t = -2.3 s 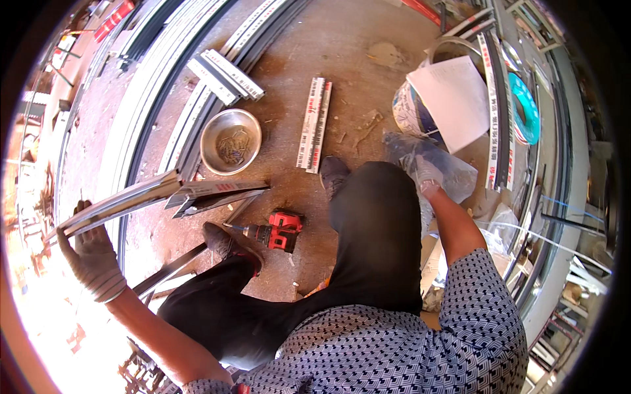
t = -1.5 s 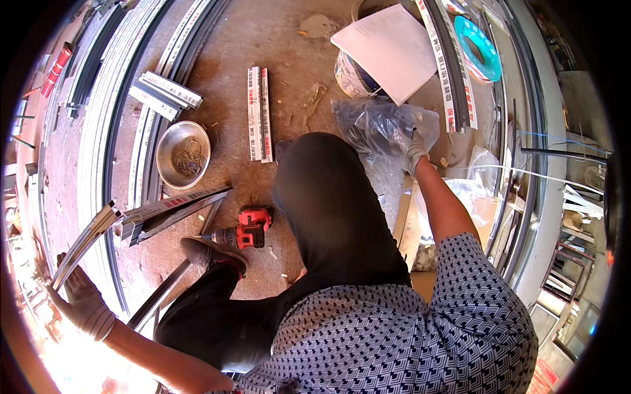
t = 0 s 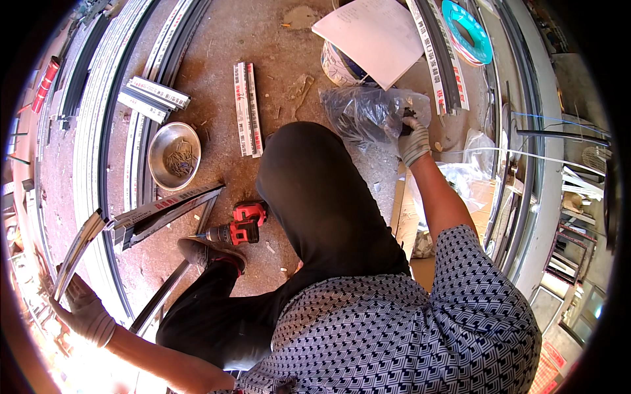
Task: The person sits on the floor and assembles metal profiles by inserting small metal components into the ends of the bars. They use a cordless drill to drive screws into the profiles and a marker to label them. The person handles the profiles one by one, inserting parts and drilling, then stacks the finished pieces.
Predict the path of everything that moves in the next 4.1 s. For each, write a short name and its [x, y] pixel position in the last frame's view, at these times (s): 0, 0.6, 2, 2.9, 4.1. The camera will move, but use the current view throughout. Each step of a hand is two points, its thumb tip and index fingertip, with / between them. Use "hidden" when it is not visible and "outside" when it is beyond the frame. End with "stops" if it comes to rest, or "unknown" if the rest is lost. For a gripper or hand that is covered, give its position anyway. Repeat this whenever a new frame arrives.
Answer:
right hand: [397, 124]/[393, 118] [416, 113]/[405, 107] [404, 115]/[400, 110] [398, 105]/[394, 117] [399, 106]/[400, 112]

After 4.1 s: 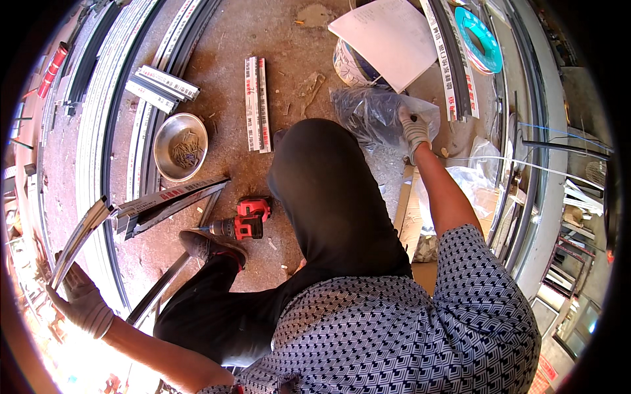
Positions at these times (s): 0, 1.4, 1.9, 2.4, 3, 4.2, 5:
right hand: [402, 107]/[403, 114] [366, 118]/[367, 110] [364, 122]/[366, 114] [357, 114]/[365, 112] [361, 106]/[369, 102] [355, 103]/[366, 102] [361, 112]/[369, 112]

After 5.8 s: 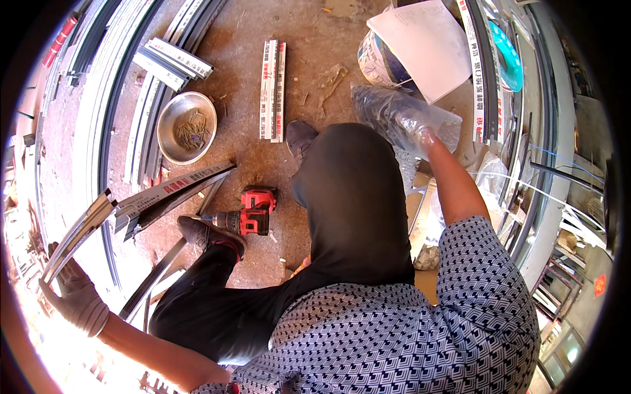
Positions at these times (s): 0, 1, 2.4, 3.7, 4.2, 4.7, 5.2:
dark aluminum profile with white printed film marked 36: [79, 232] [78, 234] [76, 232] [95, 299] [103, 291] [63, 270] [49, 201]
small black corner connector: hidden hidden [426, 132] [87, 226] [71, 242] [57, 257] [46, 272]
left hand: [45, 276]/[53, 251] [47, 278]/[53, 254] [41, 292]/[47, 256] [63, 306]/[78, 260] [70, 305]/[86, 241] [57, 285]/[63, 248] [55, 284]/[56, 269]
right hand: [394, 114]/[398, 119] [379, 128]/[382, 116] [431, 125]/[431, 130] [72, 219]/[87, 210] [86, 221]/[97, 205] [132, 278]/[79, 244] [109, 228]/[92, 205]

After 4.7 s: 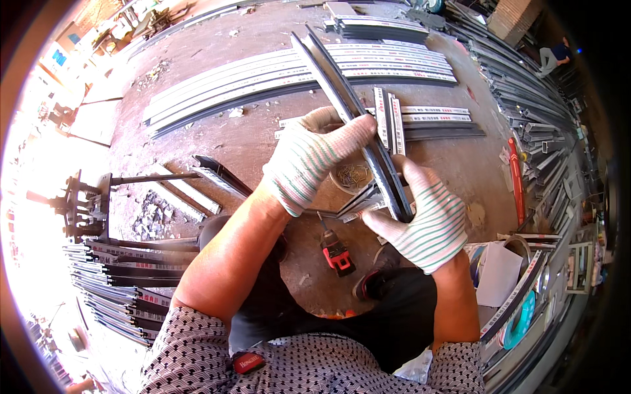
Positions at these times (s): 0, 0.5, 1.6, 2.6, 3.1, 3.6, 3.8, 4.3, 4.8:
dark aluminum profile with white printed film marked 36: [353, 118] [414, 117] [397, 163] [394, 166] stops
small black corner connector: [376, 119] [362, 99] [327, 86] [334, 95] [334, 93] [332, 92] [334, 93] [336, 93] [338, 97]
left hand: [374, 124]/[372, 122] [356, 111]/[357, 110] [308, 102]/[320, 72] [316, 109]/[330, 82] [314, 107]/[330, 82] [313, 102]/[330, 84] [314, 103]/[330, 84] [321, 103]/[330, 81] [322, 101]/[333, 88]
right hand: [382, 208]/[403, 157] [421, 188]/[430, 172] [426, 224]/[435, 208] [426, 229]/[432, 213] [423, 228]/[431, 214] [423, 231]/[430, 216] [424, 230]/[430, 216] [424, 230]/[430, 216] [434, 225]/[439, 211]

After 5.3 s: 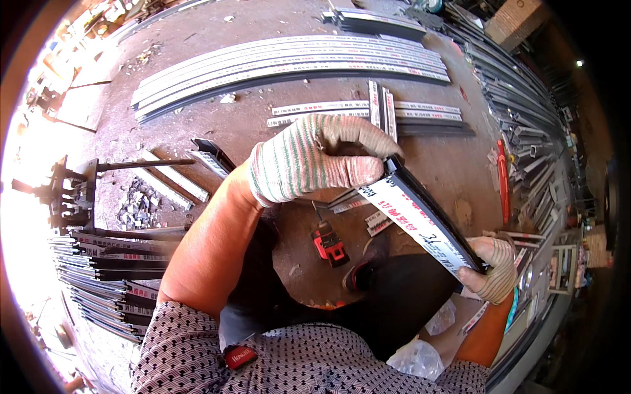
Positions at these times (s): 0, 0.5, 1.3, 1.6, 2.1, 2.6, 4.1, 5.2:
dark aluminum profile with white printed film marked 36: [426, 221] [421, 244] [425, 259] [427, 261] [429, 263] [436, 260] [413, 120] [439, 154]
small black corner connector: [391, 164] [401, 199] [400, 217] [401, 218] [400, 219] [402, 212] hidden hidden
small black corner connector: hidden hidden hidden hidden hidden hidden [532, 240] [517, 198]
left hand: [379, 173]/[391, 159] [395, 207]/[400, 191] [395, 229]/[396, 212] [396, 232]/[396, 214] [393, 236]/[397, 216] [416, 226]/[410, 209] [274, 53]/[299, 73] [259, 55]/[287, 72]
right hand: [458, 273]/[465, 252] [441, 276]/[457, 248] [412, 252]/[429, 244] [413, 252]/[429, 245] [415, 249]/[428, 245] [413, 242]/[429, 240] [541, 252]/[542, 210] [518, 214]/[515, 175]

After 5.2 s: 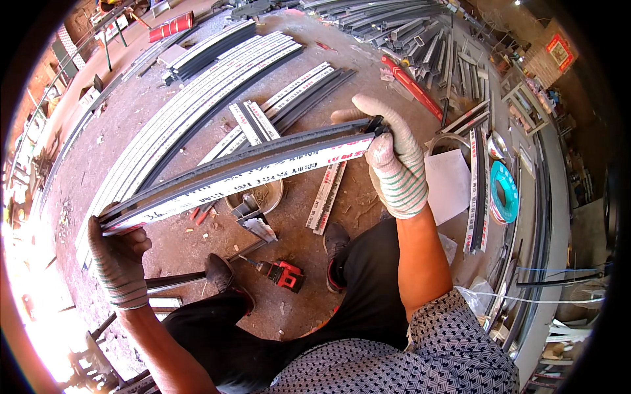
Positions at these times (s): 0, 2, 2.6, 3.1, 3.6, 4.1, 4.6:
dark aluminum profile with white printed film marked 36: [242, 172] [223, 178] [144, 238] [154, 242] [160, 243] [158, 243] [175, 243]
small black corner connector: [376, 125] [353, 128] hidden hidden hidden hidden hidden
left hand: [90, 217]/[118, 203] [91, 219]/[121, 209] [64, 282]/[84, 247] [89, 287]/[100, 267] [101, 279]/[117, 268] [101, 282]/[122, 277] [105, 277]/[122, 270]
right hand: [386, 145]/[358, 100] [336, 149]/[338, 102] [261, 171]/[262, 120] [230, 185]/[231, 130] [227, 204]/[231, 133] [208, 201]/[202, 137] [238, 195]/[228, 166]

